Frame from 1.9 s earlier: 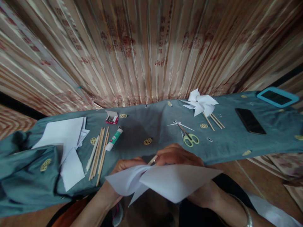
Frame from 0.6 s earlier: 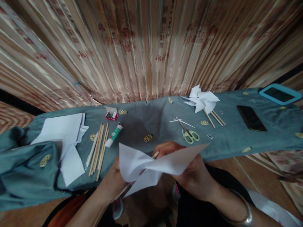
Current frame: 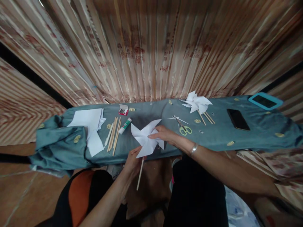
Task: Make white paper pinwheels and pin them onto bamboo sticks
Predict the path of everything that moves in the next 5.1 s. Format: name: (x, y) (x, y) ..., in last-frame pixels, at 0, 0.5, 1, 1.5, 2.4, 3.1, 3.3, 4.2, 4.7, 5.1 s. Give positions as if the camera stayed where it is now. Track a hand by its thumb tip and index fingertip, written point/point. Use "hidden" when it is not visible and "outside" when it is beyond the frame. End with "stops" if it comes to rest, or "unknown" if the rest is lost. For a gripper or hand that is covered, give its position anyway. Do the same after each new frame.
white paper pinwheel: (147, 137) (144, 143) (145, 145) (145, 144) (145, 144) (144, 144) (144, 144) (144, 134) (145, 136) (146, 136)
bamboo stick: (142, 165) (149, 167) (148, 169) (149, 169) (148, 169) (148, 169) (147, 168) (146, 157) (147, 159) (148, 159)
left hand: (150, 149)/(148, 150) (149, 152)/(146, 152) (149, 155)/(148, 156) (149, 155)/(148, 157) (147, 154)/(150, 158) (147, 154)/(149, 157) (145, 155)/(149, 158) (148, 153)/(148, 152) (149, 154)/(149, 153) (150, 157)/(147, 154)
right hand: (147, 138)/(147, 137) (146, 143)/(148, 139) (146, 144)/(147, 139) (146, 144)/(147, 138) (147, 144)/(149, 140) (147, 144)/(149, 140) (146, 144)/(148, 141) (153, 120)/(152, 122) (150, 130)/(149, 131) (146, 131)/(146, 126)

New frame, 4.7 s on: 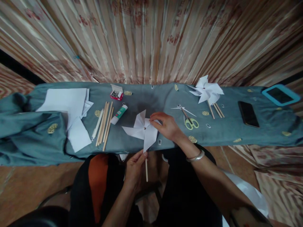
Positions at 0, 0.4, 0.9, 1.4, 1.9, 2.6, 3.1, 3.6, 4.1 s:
white paper pinwheel: (144, 129) (145, 129) (149, 122) (149, 120) (149, 116) (149, 114) stops
bamboo stick: (146, 157) (147, 156) (141, 150) (137, 144) (135, 139) (140, 137) (133, 134) (134, 132) (140, 133)
metal thumbtack: (145, 129) (146, 128) (151, 122) (150, 120) (150, 116) (149, 114) (151, 114) stops
left hand: (150, 152)/(148, 149) (150, 155)/(146, 150) (146, 151)/(143, 146) (139, 146)/(139, 143) (138, 141)/(137, 140) (143, 141)/(141, 136) (133, 136)/(135, 135) (136, 135)/(134, 133) (141, 138)/(140, 134)
right hand: (152, 121)/(149, 122) (145, 123)/(146, 115) (152, 124)/(152, 121) (153, 122)/(152, 119) (152, 118)/(152, 115) (151, 116)/(153, 117) (153, 115)/(154, 115) stops

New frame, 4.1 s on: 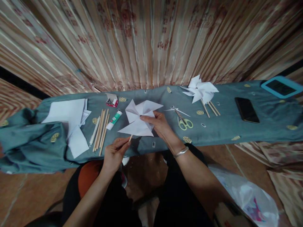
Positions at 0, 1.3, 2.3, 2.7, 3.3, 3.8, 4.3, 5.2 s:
white paper pinwheel: (140, 117) (144, 114) stops
bamboo stick: (131, 137) (132, 133) (132, 125) stops
metal thumbtack: (140, 117) (145, 114) (148, 111) (147, 112) hidden hidden (146, 113) (145, 112)
left hand: (132, 142)/(132, 138) (132, 138)/(132, 133) (132, 128)/(134, 127) stops
right hand: (141, 118)/(144, 118) (149, 114)/(150, 113) (148, 111)/(149, 108) (146, 112)/(147, 109) (145, 114)/(146, 110) (145, 115)/(148, 112) (145, 114)/(147, 110) (145, 112)/(145, 109)

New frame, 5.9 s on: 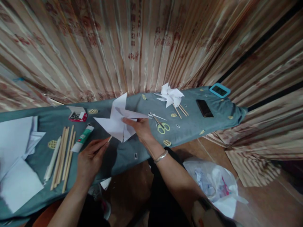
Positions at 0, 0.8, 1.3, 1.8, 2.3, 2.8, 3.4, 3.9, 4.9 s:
white paper pinwheel: (121, 120) (118, 129) (121, 131) (117, 136) (114, 138) (113, 133) (112, 136) stops
bamboo stick: (110, 138) (101, 144) (101, 142) (95, 150) (87, 156) (79, 161) stops
metal thumbtack: hidden hidden (123, 130) (119, 135) (115, 137) (115, 132) (115, 136) (118, 138) (119, 141)
left hand: (108, 143)/(112, 141) (99, 147)/(102, 146) (99, 146)/(100, 139) (96, 134)/(97, 124) (115, 139)/(114, 136) (115, 134)/(112, 131) (114, 135)/(112, 132) (113, 134)/(110, 132) (112, 133)/(110, 131)
right hand: (123, 118)/(125, 117) (120, 129)/(123, 128) (120, 133)/(121, 127) (118, 137)/(118, 132) (114, 138)/(114, 133) (125, 129)/(123, 128) (116, 137)/(115, 138) (121, 136)/(122, 137) (119, 142)/(117, 143)

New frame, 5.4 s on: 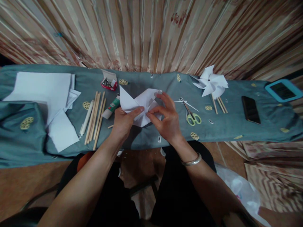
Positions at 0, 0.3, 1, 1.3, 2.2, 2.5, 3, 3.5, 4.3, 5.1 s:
white paper pinwheel: (142, 108) (142, 109) (138, 106) (131, 103) (134, 106) stops
metal thumbtack: (147, 113) (147, 113) (164, 115) (169, 116) (169, 116) (169, 116) (169, 116) (169, 116) (159, 123) (161, 123)
left hand: (145, 108)/(141, 105) (146, 110)/(141, 106) (142, 106)/(134, 101) (136, 103)/(124, 91) (138, 107)/(130, 101) (138, 108)/(130, 98) (138, 108)/(130, 98) (137, 108)/(130, 102) stops
right hand: (148, 113)/(149, 116) (149, 113)/(150, 115) (166, 104)/(165, 105) (174, 114)/(171, 113) (168, 118)/(163, 117) (164, 120)/(161, 121) (163, 122)/(160, 124) (162, 126)/(159, 126) (162, 123)/(159, 124) (167, 122)/(163, 122)

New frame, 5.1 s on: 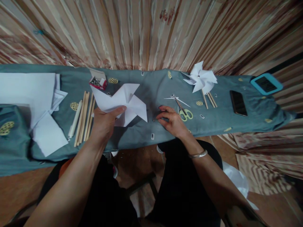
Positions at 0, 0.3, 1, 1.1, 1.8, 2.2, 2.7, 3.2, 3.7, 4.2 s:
white paper pinwheel: (124, 106) (125, 106) (133, 110) (133, 111) (132, 112) stops
metal thumbtack: (154, 120) (152, 121) (138, 113) stops
left hand: (127, 106)/(119, 101) (129, 108)/(122, 103) (136, 112)/(131, 108) (137, 112)/(132, 110) (135, 113)/(131, 110) stops
right hand: (159, 119)/(155, 119) (153, 122)/(151, 122) (141, 116)/(138, 118) (140, 115)/(136, 118) (138, 116)/(137, 115) stops

